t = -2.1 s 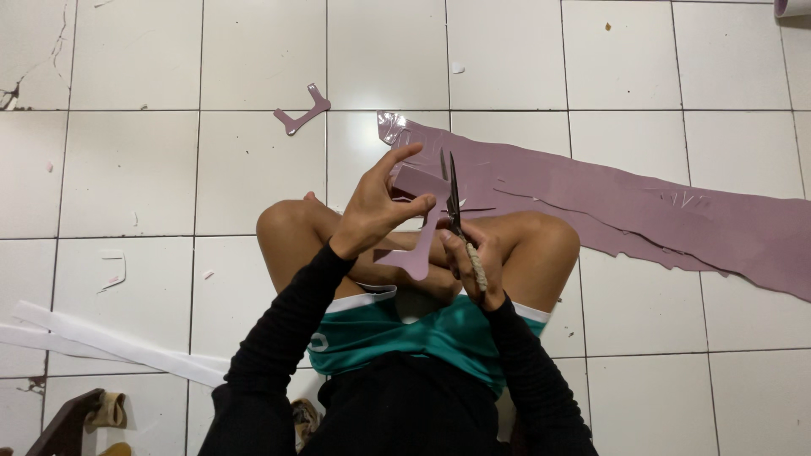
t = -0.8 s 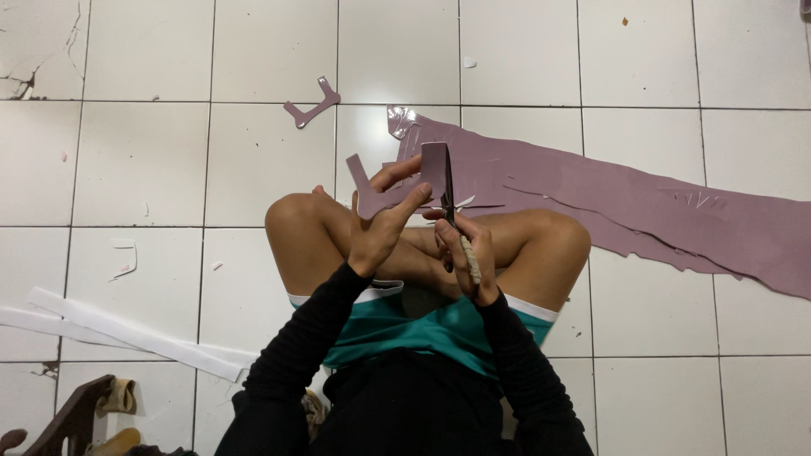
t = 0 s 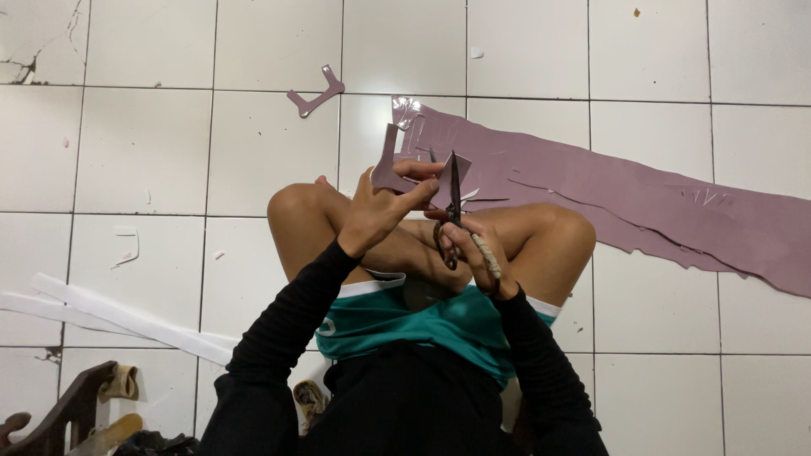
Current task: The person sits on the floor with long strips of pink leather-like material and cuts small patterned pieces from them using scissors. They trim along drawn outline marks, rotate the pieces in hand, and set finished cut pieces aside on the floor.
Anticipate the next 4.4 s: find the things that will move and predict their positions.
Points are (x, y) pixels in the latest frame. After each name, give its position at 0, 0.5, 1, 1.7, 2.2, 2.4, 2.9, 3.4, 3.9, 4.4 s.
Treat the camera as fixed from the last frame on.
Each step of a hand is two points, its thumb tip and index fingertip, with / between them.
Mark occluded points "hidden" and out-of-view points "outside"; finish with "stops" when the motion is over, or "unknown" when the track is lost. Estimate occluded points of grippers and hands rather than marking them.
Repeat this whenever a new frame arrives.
large metal scissors: (455, 215) (461, 211) (458, 206) (400, 201) (388, 190) (391, 190) (461, 180) (468, 201) (469, 211) (463, 232)
U-shaped pink leather cutout: (409, 186) (415, 192) (416, 189) (322, 108) (334, 102) (322, 101) (320, 114) stops
pink leather panel with notch: hidden (455, 178) (455, 178) (455, 178) (455, 178) (455, 178) (455, 178) (448, 181) (461, 179) (450, 120)
left hand: (432, 184)/(439, 167) (437, 184)/(441, 166) (436, 179)/(439, 162) (349, 138)/(335, 131) (330, 121)/(328, 102) (330, 125)/(321, 109) (373, 151)/(371, 144) (434, 160)/(430, 146) (434, 173)/(428, 159) (412, 127)/(423, 115)
right hand: (451, 225)/(429, 217) (455, 218)/(434, 222) (448, 211)/(436, 227) (391, 201)/(386, 216) (375, 192)/(383, 195) (379, 192)/(385, 195) (453, 179)/(443, 183) (463, 195)/(450, 198) (460, 207)/(455, 218) (456, 237)/(452, 240)

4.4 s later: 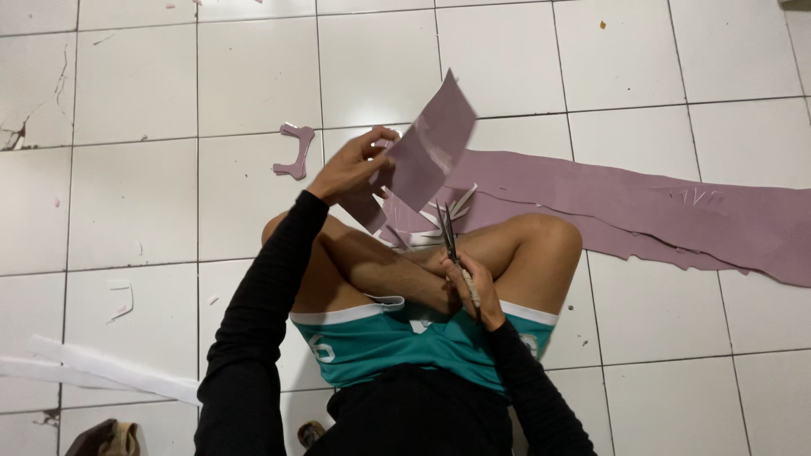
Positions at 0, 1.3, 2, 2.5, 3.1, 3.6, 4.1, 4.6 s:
large metal scissors: (452, 256) (453, 256) (499, 204) (432, 233) (448, 231) (447, 245) (449, 239) (451, 238)
pink leather panel with notch: (424, 149) (415, 215) (435, 204) (356, 148) (380, 153) (420, 153) (443, 164) (447, 167)
left hand: (390, 159)/(401, 145) (408, 209)/(432, 180) (419, 228)/(427, 210) (393, 187)/(391, 167) (407, 195)/(404, 170) (404, 174)/(399, 134) (428, 184)/(424, 142) (432, 189)/(428, 148)
right hand: (445, 262)/(442, 264) (444, 264)/(436, 262) (468, 220)/(476, 208) (428, 241)/(419, 241) (442, 238)/(437, 254) (440, 253)/(433, 253) (440, 250)/(431, 243) (440, 247)/(440, 256)

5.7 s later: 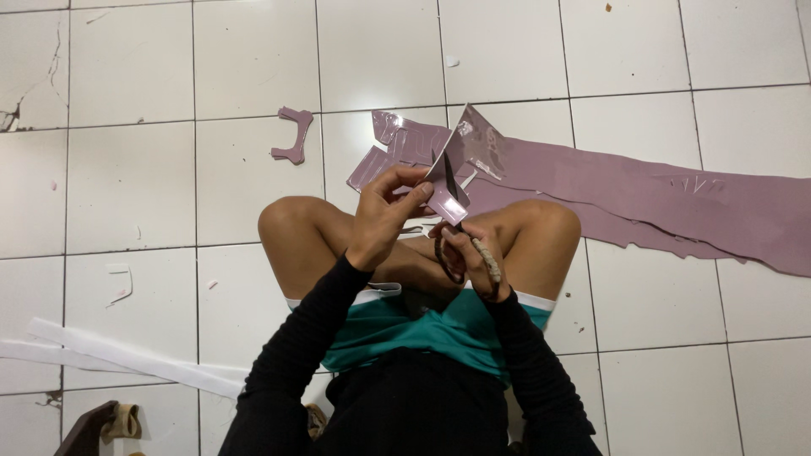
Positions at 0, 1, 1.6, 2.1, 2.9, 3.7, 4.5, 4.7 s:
pink leather panel with notch: (452, 161) (438, 158) (437, 169) (451, 181) (452, 209) (470, 192) (396, 206) (394, 208)
left hand: (427, 188)/(431, 173) (431, 188)/(427, 152) (429, 178)/(428, 146) (441, 193)/(435, 157) (427, 185)/(431, 166) (430, 189)/(428, 173) (405, 167)/(401, 164) (408, 168)/(404, 165)
right hand: (448, 230)/(434, 239) (437, 228)/(421, 224) (441, 230)/(429, 237) (451, 234)/(436, 230) (461, 241)/(451, 241) (445, 221)/(436, 239) (448, 236)/(438, 238) (448, 235)/(443, 241)

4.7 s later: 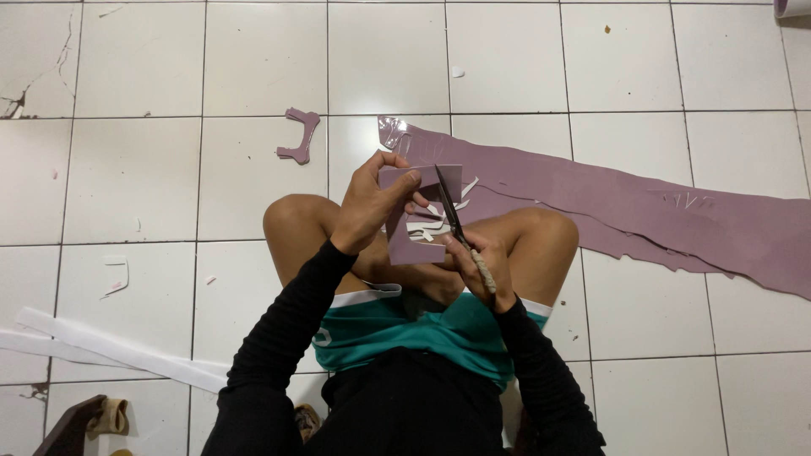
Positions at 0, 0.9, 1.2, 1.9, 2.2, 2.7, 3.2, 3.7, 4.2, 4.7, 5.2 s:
large metal scissors: (455, 228) (474, 223) (458, 217) (459, 220) (461, 218) (470, 211) (473, 211) (464, 211) (463, 215) (460, 222) (461, 221)
pink leather panel with notch: (399, 210) (413, 147) (410, 145) (413, 154) (414, 178) (425, 190) (411, 168) (413, 167) (419, 143) (447, 140) (456, 157)
left hand: (415, 172)/(410, 169) (437, 168)/(429, 131) (437, 169)/(431, 128) (440, 176)/(436, 140) (442, 181)/(439, 158) (451, 188)/(444, 170) (440, 175)/(440, 157) (447, 184)/(448, 162) (445, 187)/(431, 165) (436, 181)/(436, 145) (442, 185)/(445, 164)
right hand: (450, 240)/(444, 246) (466, 228)/(458, 223) (454, 223)/(442, 214) (450, 225)/(442, 239) (454, 226)/(445, 238) (460, 221)/(451, 235) (461, 218)/(450, 218) (450, 218)/(447, 207) (454, 224)/(441, 217) (451, 232)/(445, 232) (452, 229)/(437, 221)

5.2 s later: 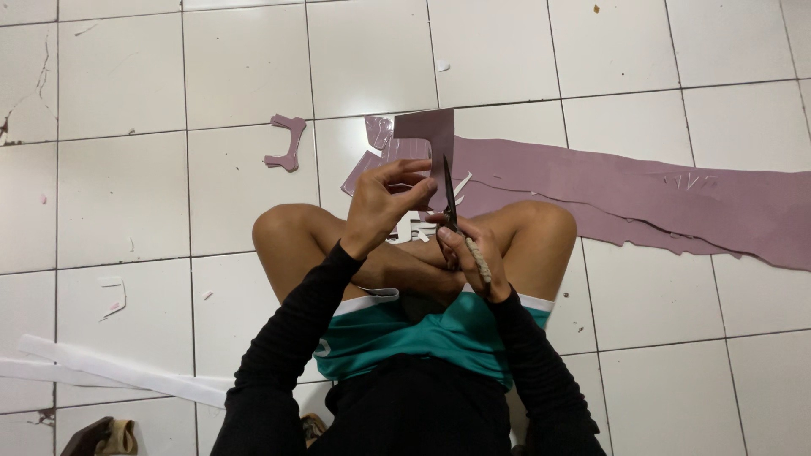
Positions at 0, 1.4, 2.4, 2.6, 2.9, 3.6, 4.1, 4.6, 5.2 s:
large metal scissors: (452, 220) (457, 222) (463, 210) (461, 212) (458, 215) (438, 210) (440, 207) (438, 213) (437, 214)
pink leather panel with notch: (442, 155) (440, 188) (461, 224) (451, 227) (433, 227) (393, 197) (389, 194) (382, 183) (387, 190)
left hand: (430, 185)/(432, 163) (429, 170)/(422, 139) (446, 201)/(445, 174) (441, 200)/(430, 160) (434, 197)/(421, 151) (416, 187)/(408, 156) (414, 184)/(404, 151) (401, 178)/(408, 154) (406, 187)/(413, 168)
right hand: (444, 229)/(428, 221) (444, 237)/(439, 241) (448, 221)/(439, 224) (451, 225)/(440, 217) (449, 230)/(439, 225) (427, 216)/(418, 220) (430, 212)/(417, 211) (429, 223)/(423, 232) (431, 222)/(415, 228)

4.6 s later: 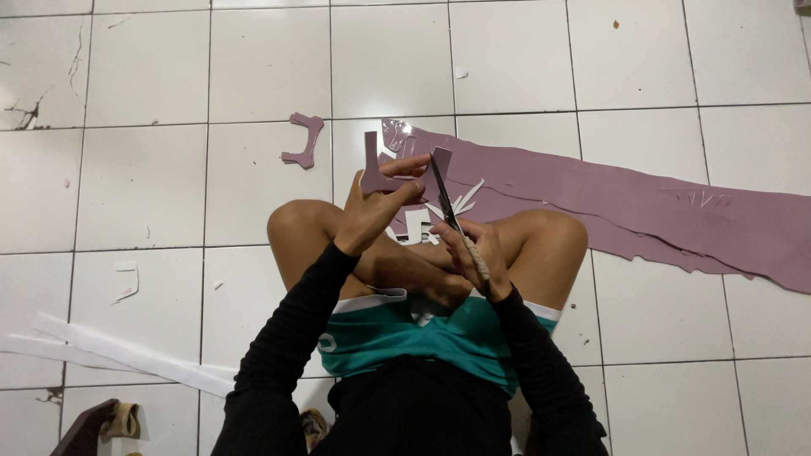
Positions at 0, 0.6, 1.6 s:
pink leather panel with notch: (398, 185) (402, 193) (405, 200)
left hand: (417, 181)/(424, 158) (421, 191)/(429, 172) (423, 203)/(416, 181)

